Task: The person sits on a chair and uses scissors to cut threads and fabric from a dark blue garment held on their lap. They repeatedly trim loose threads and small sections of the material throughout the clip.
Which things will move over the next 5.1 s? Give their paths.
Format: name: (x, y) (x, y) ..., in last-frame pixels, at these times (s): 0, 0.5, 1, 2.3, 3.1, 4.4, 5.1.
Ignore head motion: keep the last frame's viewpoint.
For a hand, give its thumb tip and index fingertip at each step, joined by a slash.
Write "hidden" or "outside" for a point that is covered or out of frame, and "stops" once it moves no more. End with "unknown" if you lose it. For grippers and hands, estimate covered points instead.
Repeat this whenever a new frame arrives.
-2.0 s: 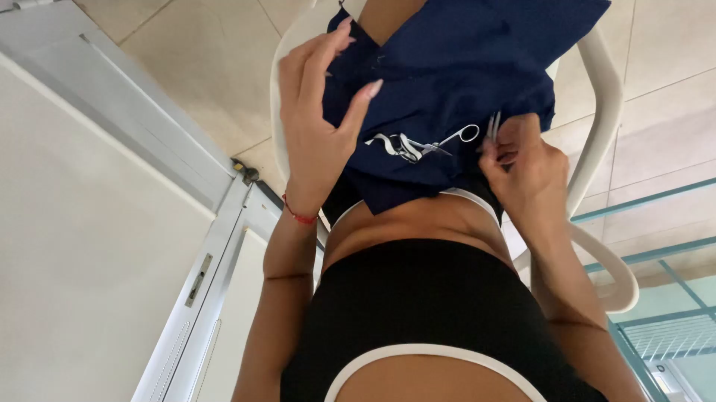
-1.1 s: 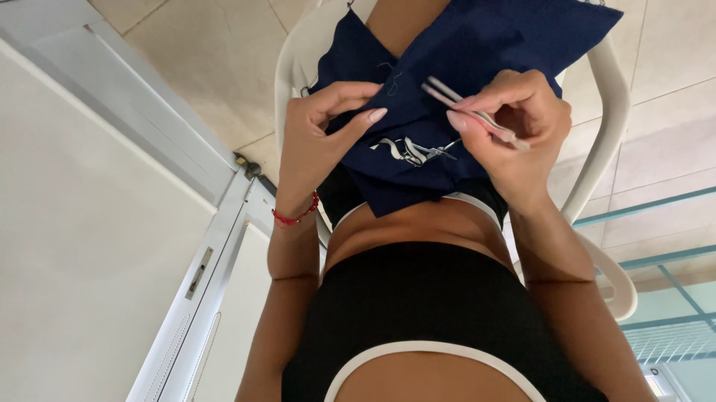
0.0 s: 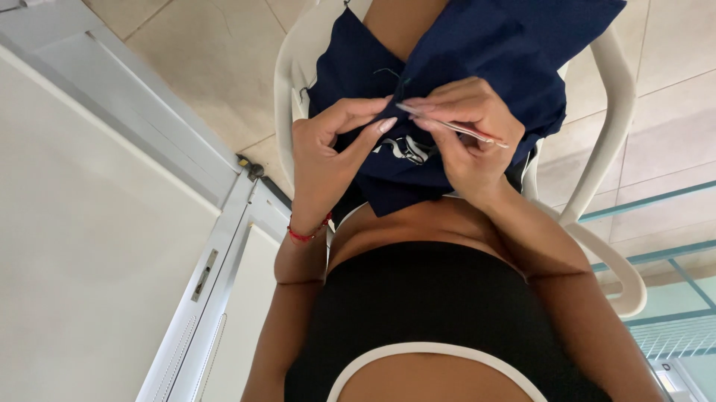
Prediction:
dark blue garment: (459, 69) (455, 63) (448, 64) (443, 71) (445, 63) stops
metal tweezers: (452, 126) (462, 105) (495, 91) (503, 92) (462, 90) (472, 105) (483, 84)
left hand: (390, 120)/(393, 104) (395, 96)/(405, 80) (394, 97)/(405, 91) (387, 93)/(398, 91) (387, 66)/(394, 78) (398, 77)/(404, 95) (403, 88)/(410, 102)
right hand: (418, 114)/(419, 116) (426, 93)/(434, 93) (461, 73)/(474, 77) (497, 82)/(464, 101) (435, 86)/(438, 72) (448, 98)/(448, 92) (461, 83)/(456, 79)

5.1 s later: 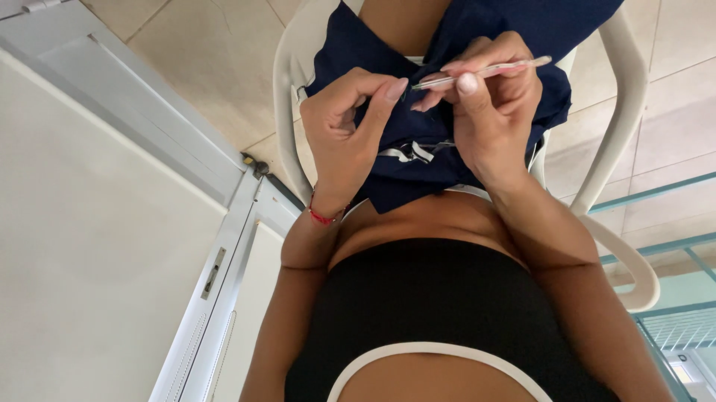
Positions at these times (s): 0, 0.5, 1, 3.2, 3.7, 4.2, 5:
dark blue garment: (445, 58) (437, 68) (449, 58) (467, 98) (450, 94) (449, 88) (466, 43)
metal tweezers: (483, 74) (469, 78) (492, 105) hidden hidden hidden (473, 112)
left hand: (398, 82)/(407, 96) (405, 93)/(411, 112) (388, 89)/(395, 107) (411, 97)/(411, 107) (363, 72)/(341, 102) (393, 57)/(392, 50) (398, 85)/(407, 78)
right hand: (460, 73)/(455, 70) (467, 78)/(457, 77) (464, 103)/(462, 90) unknown

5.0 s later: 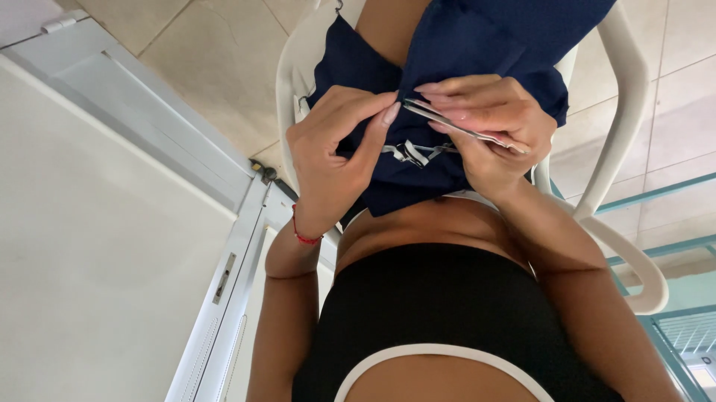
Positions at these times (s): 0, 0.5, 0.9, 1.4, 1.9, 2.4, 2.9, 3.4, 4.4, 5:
dark blue garment: (453, 65) (454, 61) (455, 63) (455, 67) (455, 67) (452, 89) (464, 94) (454, 90) (435, 128) (437, 129)
metal tweezers: (464, 127) (465, 127) (474, 128) (479, 121) (479, 116) (535, 73) (425, 205) (435, 190) stops
small scissors with ribbon: (430, 150) (430, 150) (430, 150) (430, 150) (430, 150) (430, 150) (430, 150) (446, 167) (446, 69) (447, 70)
left hand: (391, 104)/(399, 98) (392, 104)/(400, 104) (391, 108)/(399, 108) (394, 109)/(403, 108) (393, 111)/(402, 110) (393, 113)/(402, 112) (382, 69)/(386, 81) (381, 85)/(391, 82) (384, 100)/(392, 104) (387, 99)/(395, 102)
right hand: (436, 117)/(453, 117) (440, 101)/(435, 111) (438, 116)/(448, 119) (446, 113)/(444, 118) (436, 111)/(445, 114) (497, 62)/(519, 68) (428, 215)/(422, 192) (454, 169)/(455, 160) (445, 61)/(445, 63) (445, 61)/(445, 66)

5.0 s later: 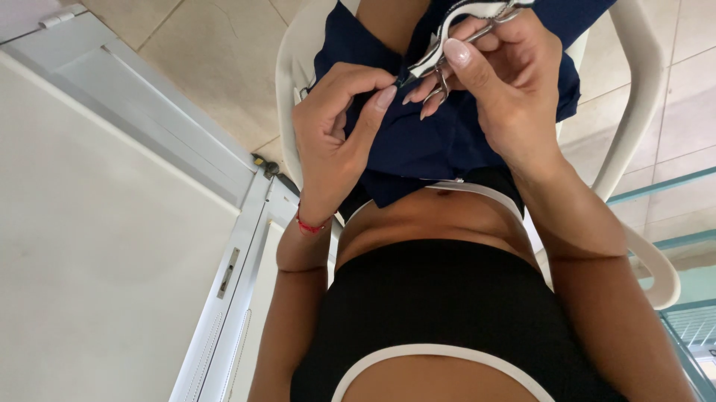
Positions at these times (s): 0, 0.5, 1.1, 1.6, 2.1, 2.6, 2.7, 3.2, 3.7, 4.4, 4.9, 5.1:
dark blue garment: (442, 117) (442, 118) (439, 124) (433, 69) (424, 119) (455, 122) (461, 110) (470, 78) (461, 85) (466, 73) stops
small scissors with ribbon: (453, 54) (454, 54) (450, 69) (474, 94) (458, 120) (435, 98) (443, 76) (466, 68) (500, 57) (518, 89) (509, 87) (509, 88)
left hand: (389, 86)/(397, 89) (389, 87)/(398, 91) (386, 87)/(395, 89) (386, 93)/(399, 87) (400, 106)/(406, 101) (396, 102)/(401, 111) (400, 104)/(409, 109) (392, 77)/(397, 70) (422, 100)/(415, 120) (436, 108)/(442, 110) stops
right hand: (450, 43)/(450, 50) (451, 44)/(450, 49) (429, 80)/(433, 73) (415, 151)/(437, 77) (413, 76)/(422, 73) (409, 17)/(440, 40) (461, 3)/outside outside (506, 16)/(512, 33) (496, 97)/(506, 88) (486, 95)/(504, 86) (483, 94)/(506, 86)

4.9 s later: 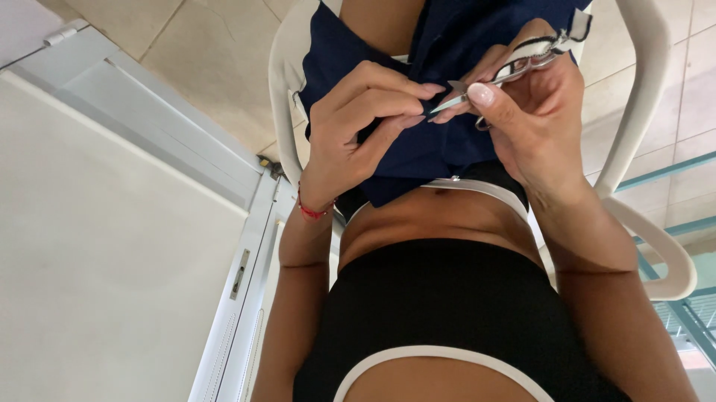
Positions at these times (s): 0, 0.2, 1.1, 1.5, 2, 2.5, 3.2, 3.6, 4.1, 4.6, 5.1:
dark blue garment: (447, 67) (447, 68) (445, 71) (445, 70) (445, 71) (445, 71) (461, 87) (466, 86) stops
small scissors with ribbon: (487, 85) (487, 85) (484, 91) (484, 85) (480, 87) (478, 93) (449, 230) (450, 241) (454, 234) (457, 148) (456, 144)
right hand: (473, 90)/(493, 79) (470, 89)/(495, 78) (469, 90)/(487, 81) (469, 86)/(498, 77) (468, 86)/(499, 78) (464, 90)/(499, 78) (469, 237)/(403, 217) (462, 245)/(421, 233) (470, 234)/(441, 220) (460, 165)/(455, 136) (463, 153)/(451, 128)

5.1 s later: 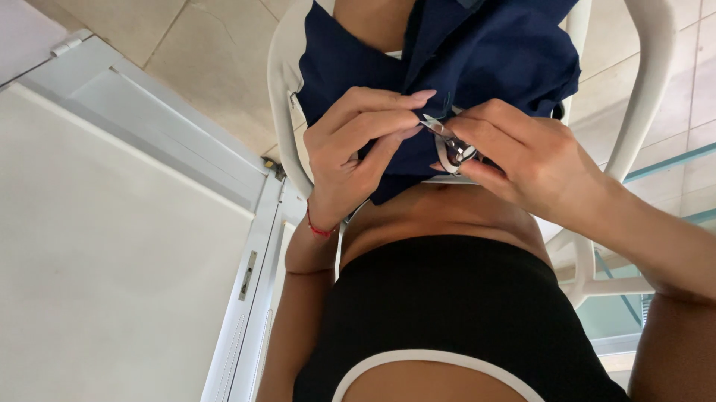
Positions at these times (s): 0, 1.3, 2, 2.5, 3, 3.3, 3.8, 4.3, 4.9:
dark blue garment: (459, 78) (460, 78) (458, 77) (457, 76) (453, 77) (441, 73) (434, 66) (443, 84) (422, 96)
small scissors with ribbon: (452, 142) (452, 138) (450, 136) (453, 133) (532, 97) (483, 117) (479, 97) outside outside
left hand: (410, 115)/(419, 118) (410, 113)/(421, 116) (406, 110)/(418, 114) (412, 106)/(423, 113) (407, 107)/(411, 115) (398, 113)/(405, 112) (371, 62)/(361, 28) (307, 88)/(339, 93) (324, 150)/(313, 145)
right hand: (459, 150)/(446, 126) (459, 155)/(446, 125) (458, 151)/(442, 125) (460, 147)/(446, 122) (472, 114)/(519, 86) (429, 111)/(437, 103) (440, 96)/(462, 62) outside outside

